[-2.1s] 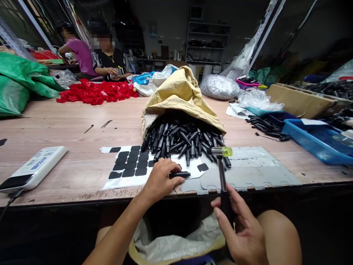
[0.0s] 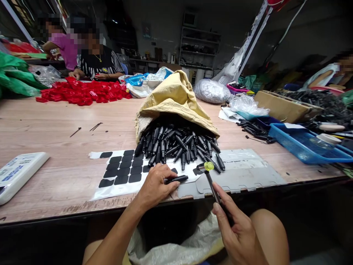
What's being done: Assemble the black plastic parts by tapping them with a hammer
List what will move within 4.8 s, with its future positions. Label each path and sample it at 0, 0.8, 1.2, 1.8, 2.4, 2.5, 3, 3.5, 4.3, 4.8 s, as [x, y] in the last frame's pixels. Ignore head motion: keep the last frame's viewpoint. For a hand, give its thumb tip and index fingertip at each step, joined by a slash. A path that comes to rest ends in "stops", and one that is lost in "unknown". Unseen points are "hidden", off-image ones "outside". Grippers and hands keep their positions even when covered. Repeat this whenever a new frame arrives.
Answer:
small hammer with yellow-tipped head: [221, 206] [224, 195] [223, 187] [220, 183] [220, 183] [220, 184] [221, 188] [211, 188] [210, 193] [233, 184]
left hand: [178, 182]/[179, 180] [175, 169]/[170, 185] [177, 172]/[173, 181] [179, 187]/[179, 187] [183, 197]/[182, 202] [185, 172]/[181, 175] [174, 174]/[174, 171] [178, 176]/[179, 172] [177, 176]/[178, 172] [176, 164]/[174, 175]
right hand: [216, 207]/[215, 185] [223, 197]/[218, 181] [222, 183]/[215, 172] [218, 177]/[212, 167] [219, 177]/[212, 166] [219, 178]/[212, 166] [214, 177]/[212, 166] [206, 184]/[200, 166] [206, 187]/[196, 170] [225, 179]/[214, 169]

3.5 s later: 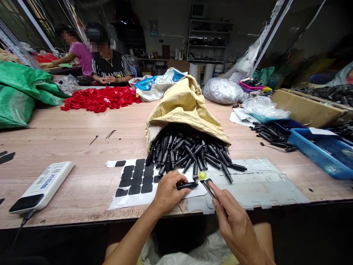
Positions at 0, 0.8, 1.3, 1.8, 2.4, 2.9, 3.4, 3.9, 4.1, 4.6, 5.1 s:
small hammer with yellow-tipped head: [222, 208] [221, 213] [245, 201] [242, 197] [241, 196] [243, 198] [243, 197] [243, 197] [242, 198] [231, 207] [236, 206]
black pen-shaped plastic part: [185, 185] [182, 185] [184, 182] [184, 183] [188, 194] hidden hidden hidden hidden hidden hidden
black pen-shaped plastic part: hidden hidden hidden hidden hidden hidden [173, 144] [185, 166] [187, 181] [187, 184] [187, 184]
left hand: [188, 189]/[188, 185] [187, 189]/[188, 185] [186, 177]/[184, 188] [185, 176]/[180, 189] [190, 190]/[187, 202] [193, 250]/[195, 239] [180, 140]/[173, 136] [187, 167]/[185, 164] [190, 184]/[190, 181] [190, 187]/[190, 183] [190, 187]/[190, 184]
right hand: [217, 201]/[210, 183] [216, 205]/[206, 187] [236, 194]/[224, 182] [230, 188]/[223, 177] [231, 188]/[223, 177] [230, 187]/[223, 176] [230, 187]/[224, 177] [225, 185]/[224, 176] [227, 184]/[223, 177] [215, 192]/[206, 179] [221, 192]/[210, 178]

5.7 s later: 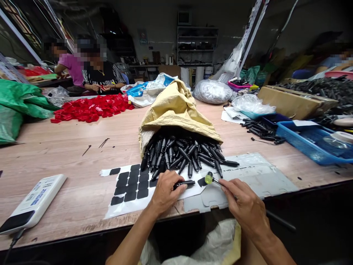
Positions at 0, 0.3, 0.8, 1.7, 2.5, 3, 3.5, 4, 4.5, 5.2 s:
small hammer with yellow-tipped head: [245, 202] [239, 196] [235, 191] stops
black pen-shaped plastic part: [183, 184] [182, 184] [181, 184] [166, 180] [180, 201] [181, 202] [181, 201] [183, 210] hidden hidden
left hand: [186, 185]/[185, 184] [186, 185]/[185, 185] [185, 183]/[184, 186] [162, 179]/[169, 179] [182, 192]/[170, 202] [182, 194]/[171, 203] [181, 195]/[171, 203] [184, 209]/[176, 210] [201, 227]/[189, 214] [148, 158]/[140, 156]
right hand: [225, 186]/[219, 179] [222, 184]/[216, 178] [219, 180]/[216, 174] stops

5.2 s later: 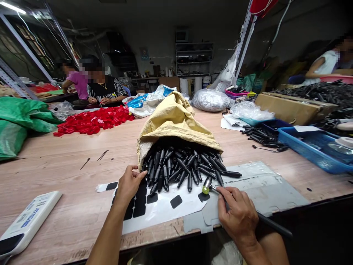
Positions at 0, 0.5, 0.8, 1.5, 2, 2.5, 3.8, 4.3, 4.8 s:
small hammer with yellow-tipped head: [240, 207] [240, 208] [241, 208] [241, 208] [233, 225] [228, 227] [244, 211] [243, 212] [242, 208]
black pen-shaped plastic part: [144, 170] [143, 166] [174, 180] [185, 203] [185, 202] [184, 202] [190, 217] hidden hidden
left hand: [146, 170]/[139, 169] [149, 165]/[143, 162] [176, 183]/[171, 177] [189, 207]/[189, 198] [189, 205]/[189, 202] [190, 206]/[188, 202] [195, 220]/[193, 222] outside [160, 185]/[159, 176]
right hand: [224, 195]/[218, 187] [223, 194]/[218, 187] [223, 195]/[218, 187] [222, 195]/[219, 187] [214, 203]/[208, 191] [211, 209]/[197, 197] [223, 196]/[219, 187] stops

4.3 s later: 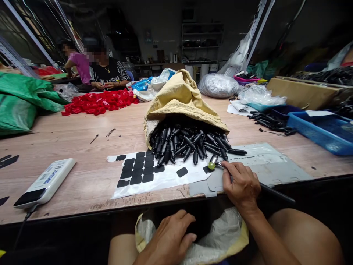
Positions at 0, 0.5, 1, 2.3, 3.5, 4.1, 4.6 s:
small hammer with yellow-tipped head: [245, 181] [245, 178] [245, 179] [244, 178] [241, 193] [231, 193] [247, 191]
black pen-shaped plastic part: hidden hidden [163, 149] [193, 175] [192, 174] stops
left hand: [191, 238]/[199, 226] [167, 157]/[165, 150] [171, 159]/[165, 156] [196, 178]/[195, 173] [196, 178]/[194, 174] [194, 175]/[198, 175] [195, 175]/[196, 174]
right hand: [227, 169]/[222, 162] [228, 170]/[222, 162] [228, 169]/[222, 162] [228, 170]/[222, 162] [222, 180]/[213, 168] [219, 183]/[204, 170] [228, 176]/[220, 166]

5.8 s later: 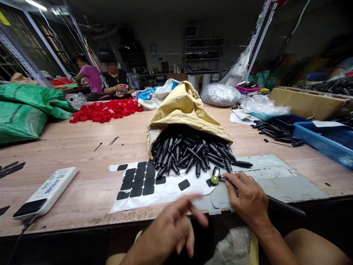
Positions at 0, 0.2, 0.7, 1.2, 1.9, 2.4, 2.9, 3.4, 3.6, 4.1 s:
small hammer with yellow-tipped head: [252, 193] [252, 193] [253, 193] [253, 194] [253, 194] [244, 207] [249, 209] [258, 202] [251, 196] [250, 196]
black pen-shaped plastic part: [161, 172] [161, 172] [161, 174] [162, 182] [195, 188] [194, 186] [195, 184] [194, 182] [193, 182] [214, 247]
left hand: [193, 216]/[203, 194] [111, 139]/[143, 126] [161, 178]/[158, 175] [167, 179]/[162, 180] [197, 192]/[197, 185] [198, 189]/[199, 184] [197, 189]/[199, 185] [193, 176]/[195, 191] [191, 177]/[195, 193] [215, 244]/[213, 254]
right hand: [230, 181]/[225, 174] [229, 181]/[225, 174] [229, 182]/[225, 175] [229, 182]/[225, 175] [229, 181]/[225, 175] [222, 191]/[212, 180] [226, 193]/[215, 180] [233, 185]/[224, 178] [228, 185]/[221, 180] [226, 186]/[222, 179]

